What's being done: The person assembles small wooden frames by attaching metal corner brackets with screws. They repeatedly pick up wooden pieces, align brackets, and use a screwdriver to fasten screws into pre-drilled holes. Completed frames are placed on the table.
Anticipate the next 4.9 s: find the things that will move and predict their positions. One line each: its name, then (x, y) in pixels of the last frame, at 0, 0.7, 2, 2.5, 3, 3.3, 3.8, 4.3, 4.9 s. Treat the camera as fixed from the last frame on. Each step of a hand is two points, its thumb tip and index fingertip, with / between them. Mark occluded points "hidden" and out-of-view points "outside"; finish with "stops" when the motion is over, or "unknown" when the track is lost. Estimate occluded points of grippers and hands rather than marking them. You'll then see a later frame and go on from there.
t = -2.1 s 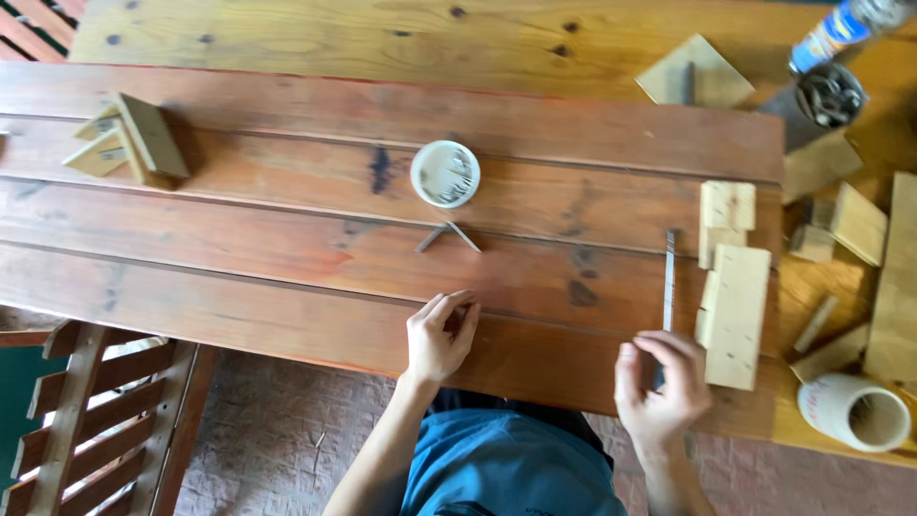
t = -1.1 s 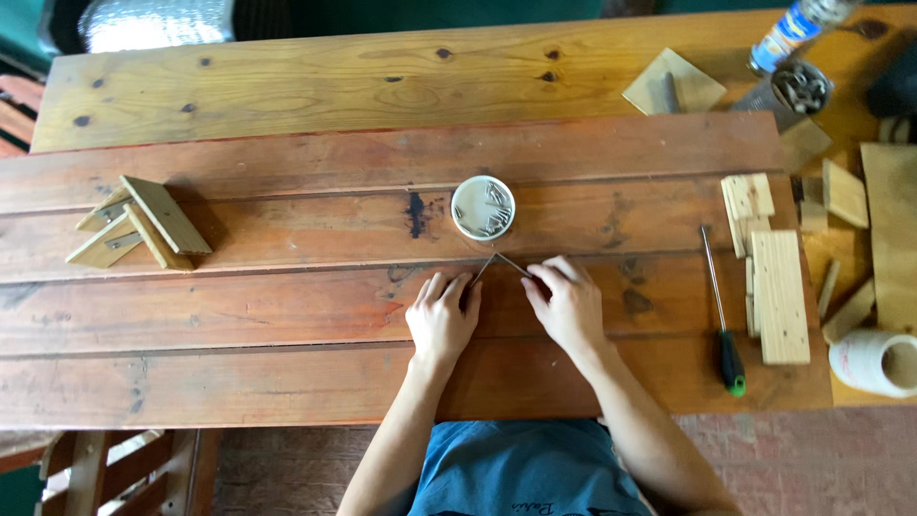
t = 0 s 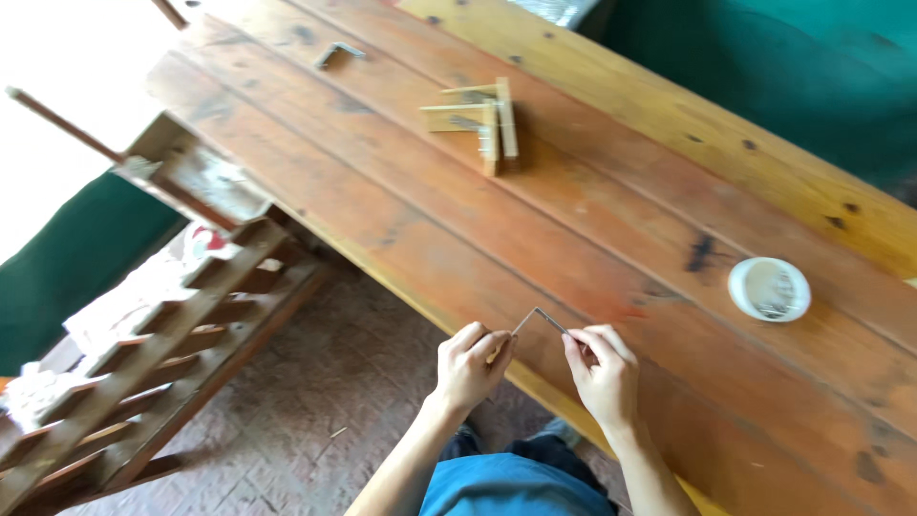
metal L-shaped corner bracket: (537, 312) (328, 260) (341, 79) (337, 56) (342, 57) (340, 54) stops
left hand: (511, 335)/(508, 338) (307, 291)/(303, 290) (317, 97)/(317, 95) (316, 76)/(320, 70) (321, 80)/(321, 76) (319, 75)/(321, 68) stops
right hand: (569, 337)/(568, 338) (358, 269)/(357, 269) (357, 89)/(355, 88) (360, 61)/(357, 58) (363, 64)/(364, 61) (360, 58)/(363, 52) (363, 62)/(363, 57) (365, 63)/(367, 62) (361, 63)/(367, 54)

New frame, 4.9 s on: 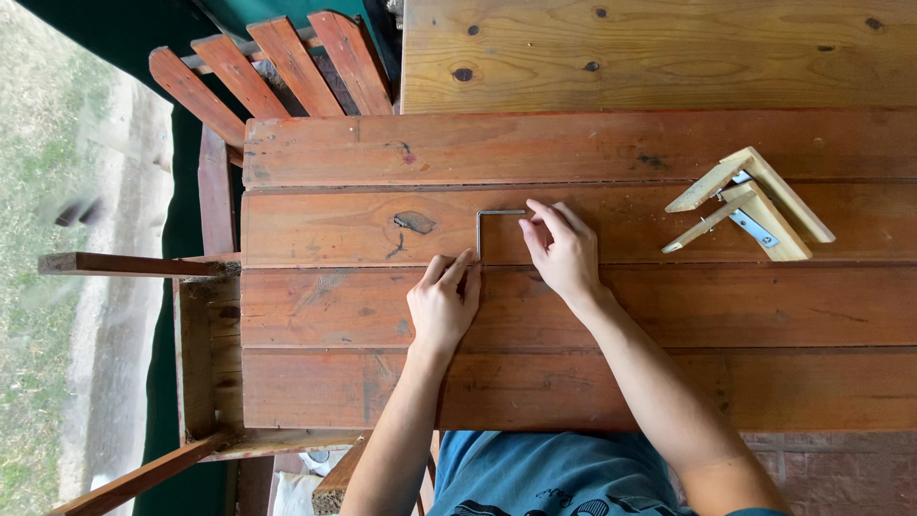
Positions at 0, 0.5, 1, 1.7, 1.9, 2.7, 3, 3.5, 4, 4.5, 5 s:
wooden corner frame with bracket: (749, 216) (749, 216) (749, 216) (749, 216) (749, 216) (750, 202) (751, 213) (760, 245) (830, 290) outside outside
left hand: (475, 266)/(474, 252) (564, 339)/(560, 334) (653, 359)/(652, 356) (726, 289)/(718, 275) (740, 259)/(733, 239) (724, 231)/(705, 215) (721, 243)/(707, 231) (744, 281)/(731, 264) (807, 323)/(794, 310) outside outside
right hand: (523, 219)/(525, 204) (633, 322)/(628, 321) (774, 373)/(772, 367) (859, 310)/(872, 296) (846, 278)/(869, 262) (793, 247)/(807, 229) (795, 261)/(809, 248) (788, 287)/(800, 274) (859, 326)/(882, 316) outside outside

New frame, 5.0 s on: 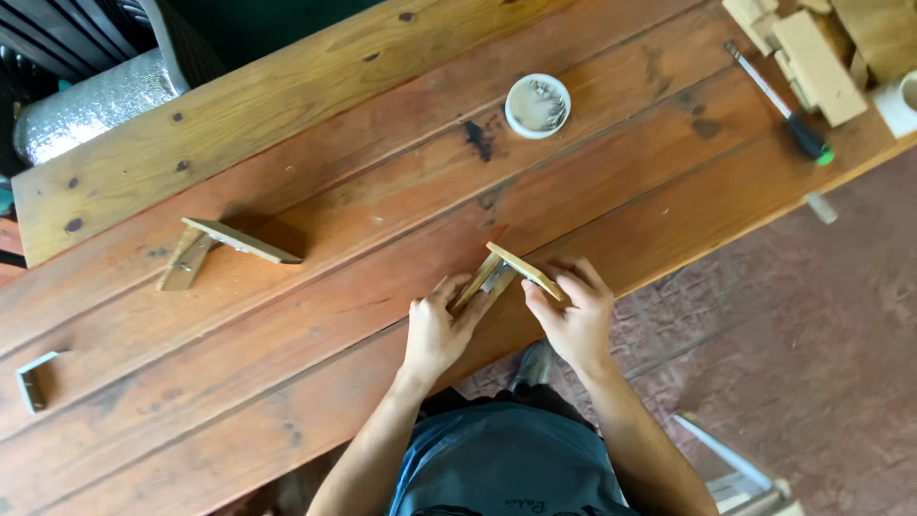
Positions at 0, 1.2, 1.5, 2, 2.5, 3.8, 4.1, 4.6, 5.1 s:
wooden corner frame with bracket: (500, 267) (602, 209) (635, 182) (637, 159) (676, 146) (571, 171) (560, 179) (557, 184) (565, 181)
screwdriver with black and green handle: (784, 110) (784, 110) (784, 110) (784, 110) (784, 110) (662, 184) (640, 193) (643, 194) (642, 202)
left hand: (488, 293)/(476, 277) (609, 223)/(574, 191) (648, 194)/(611, 180) (661, 160)/(624, 153) (700, 151)/(664, 139) (593, 170)/(551, 160) (581, 178)/(543, 170) stops
right hand: (525, 278)/(534, 272) (598, 173)/(600, 153) (619, 151)/(621, 136) (645, 127)/(644, 110) (786, 114)/(793, 99) (698, 192)/(683, 175) (678, 198)/(659, 190) (675, 205)/(660, 192) (682, 204)/(662, 199)

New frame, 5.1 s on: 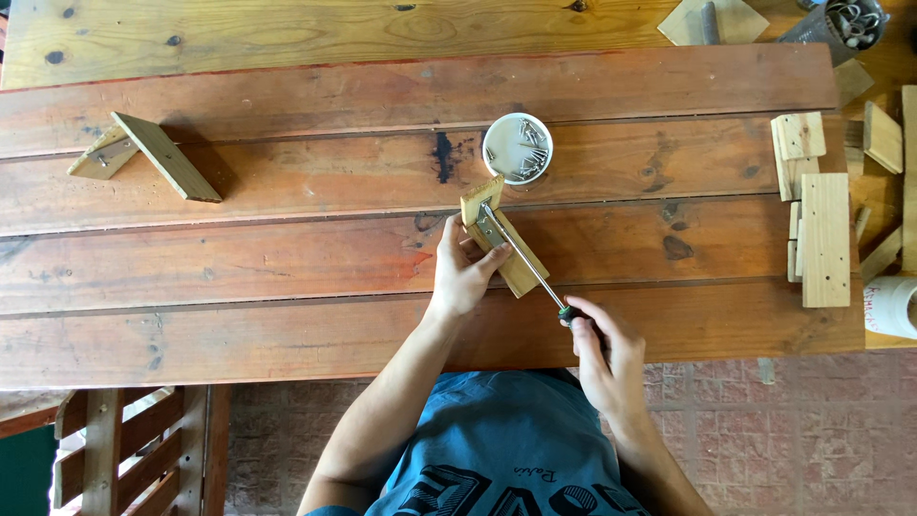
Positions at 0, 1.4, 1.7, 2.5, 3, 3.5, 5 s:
screwdriver with black and green handle: (553, 295) (537, 304) stops
right hand: (580, 321)/(565, 306) (551, 331)/(545, 313) (550, 328)/(536, 313) (559, 319)/(532, 316) (546, 336)/(544, 315) (552, 334)/(543, 316) (545, 332)/(537, 311)

